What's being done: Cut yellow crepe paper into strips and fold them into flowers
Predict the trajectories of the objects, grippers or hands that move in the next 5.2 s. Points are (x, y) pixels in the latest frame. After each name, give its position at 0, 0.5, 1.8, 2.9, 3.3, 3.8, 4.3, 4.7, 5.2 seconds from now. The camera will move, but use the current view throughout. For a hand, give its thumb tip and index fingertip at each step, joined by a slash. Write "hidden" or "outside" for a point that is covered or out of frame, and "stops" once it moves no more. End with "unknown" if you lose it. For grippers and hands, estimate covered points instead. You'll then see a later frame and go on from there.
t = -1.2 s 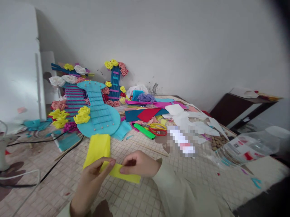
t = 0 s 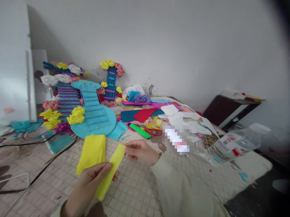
yellow crepe paper strip: (111, 172) (116, 169) (112, 191) (108, 189) (109, 190) (110, 187) (110, 187) (110, 188) (109, 192)
left hand: (114, 165)/(116, 175) (118, 172)/(115, 153) (117, 168)/(116, 172) (116, 167)/(120, 171) (117, 171)/(119, 176) (119, 170)/(119, 175) (117, 172)/(117, 173) (120, 172)/(120, 175) (120, 174)/(121, 177)
right hand: (125, 148)/(123, 151) (117, 164)/(122, 163) (120, 164)/(119, 165) (115, 164)/(115, 164) (114, 168)/(116, 166) (114, 172)/(118, 167) (115, 168)/(118, 166) (115, 166)/(117, 166) (115, 165)/(118, 165)

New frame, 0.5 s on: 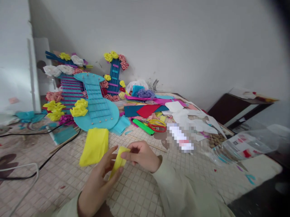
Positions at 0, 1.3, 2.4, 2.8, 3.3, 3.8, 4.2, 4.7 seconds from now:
yellow crepe paper strip: (118, 163) (114, 185) (110, 182) (111, 183) (112, 181) (112, 180) (112, 182) (112, 185)
left hand: (121, 167)/(118, 147) (120, 163)/(119, 166) (119, 162)/(122, 166) (120, 165)/(122, 171) (121, 165)/(121, 169) (120, 166)/(120, 168) (123, 167)/(122, 169) (123, 169)/(124, 171)
right hand: (120, 159)/(125, 158) (123, 159)/(121, 160) (118, 159)/(118, 158) (117, 162)/(119, 161) (117, 166)/(121, 161) (117, 162)/(120, 160) (118, 160)/(119, 160) (118, 159)/(121, 160)

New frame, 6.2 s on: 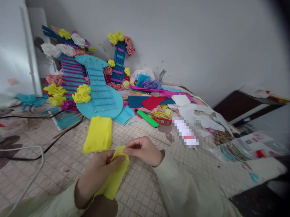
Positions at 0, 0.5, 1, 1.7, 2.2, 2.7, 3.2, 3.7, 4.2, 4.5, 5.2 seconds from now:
yellow crepe paper strip: (115, 174) (115, 173) (115, 172) (130, 176) (127, 175) (127, 176) stops
left hand: (127, 157)/(125, 163) (126, 157)/(123, 163) (126, 154)/(123, 161) (125, 153)/(126, 155) (124, 151)/(125, 152) unknown
right hand: (122, 154)/(124, 152) (122, 157)/(124, 153) (124, 157)/(124, 150) (133, 160)/(130, 153) (131, 153)/(132, 153) (133, 154)/(132, 153) (132, 154)/(131, 153) (132, 154)/(131, 154) (132, 153)/(131, 153) (133, 152)/(132, 152) (132, 153)/(127, 152)

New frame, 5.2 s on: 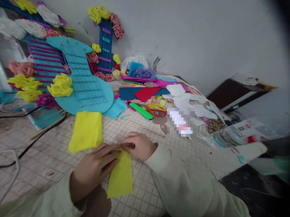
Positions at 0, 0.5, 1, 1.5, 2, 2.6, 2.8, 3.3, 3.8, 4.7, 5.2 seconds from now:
yellow crepe paper strip: (121, 173) (121, 173) (121, 173) (121, 173) (121, 173) (121, 172) (121, 172) (121, 172) (121, 170) (111, 179) (107, 182)
left hand: (116, 159)/(124, 153) (116, 159)/(125, 152) (116, 160)/(124, 154) (114, 162)/(125, 152) (114, 163)/(125, 153) (113, 163)/(122, 155) (112, 163)/(123, 155) (113, 160)/(124, 154) (115, 157)/(123, 154) (120, 155)/(121, 157) (121, 158)/(120, 161)
right hand: (125, 148)/(120, 148) (125, 148)/(120, 146) (124, 148)/(120, 149) (122, 148)/(121, 149) (123, 148)/(120, 149) (124, 145)/(121, 145) (123, 141)/(122, 141) (121, 146)/(120, 142) (124, 139)/(122, 139) (120, 158)/(121, 147) (115, 158)/(119, 155)

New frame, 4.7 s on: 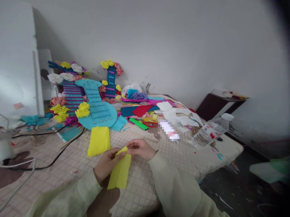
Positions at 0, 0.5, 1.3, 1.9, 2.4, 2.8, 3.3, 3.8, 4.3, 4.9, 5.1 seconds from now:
yellow crepe paper strip: (120, 170) (118, 170) (116, 170) (120, 163) (127, 164) (125, 156) (127, 156) (123, 161) (121, 162) (119, 164) (120, 164)
left hand: (125, 153)/(126, 157) (126, 154)/(125, 159) (124, 154)/(125, 158) (124, 159)/(121, 163) (123, 156)/(120, 160) (122, 147)/(121, 155) (123, 149)/(125, 152) (122, 151)/(122, 154) (124, 151)/(124, 152) (126, 152)/(124, 157) (126, 152)/(124, 157)
right hand: (126, 153)/(125, 148) (123, 152)/(124, 153) (123, 152)/(124, 153) (127, 147)/(128, 147) (125, 155)/(124, 151) (121, 143)/(123, 143) (126, 142)/(127, 144) (128, 146)/(126, 146) (127, 149)/(123, 148) (123, 150)/(124, 150) (123, 149)/(123, 150)

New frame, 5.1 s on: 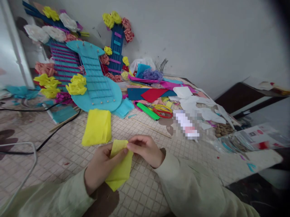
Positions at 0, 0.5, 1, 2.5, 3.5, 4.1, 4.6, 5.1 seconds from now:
yellow crepe paper strip: (120, 165) (119, 168) (119, 168) (120, 168) (121, 166) (131, 163) (129, 159) (129, 161)
left hand: (130, 151)/(127, 155) (130, 151)/(129, 155) (130, 153)/(129, 155) (128, 152)/(126, 157) (127, 150)/(125, 154) (124, 148)/(125, 149) (122, 142)/(122, 146) (123, 145)/(125, 145)
right hand: (126, 146)/(127, 146) (125, 145)/(126, 147) (125, 144)/(126, 146) (125, 145)/(126, 146) (126, 150)/(128, 151) (131, 143)/(131, 144) (130, 140)/(130, 138) (131, 143)/(129, 144)

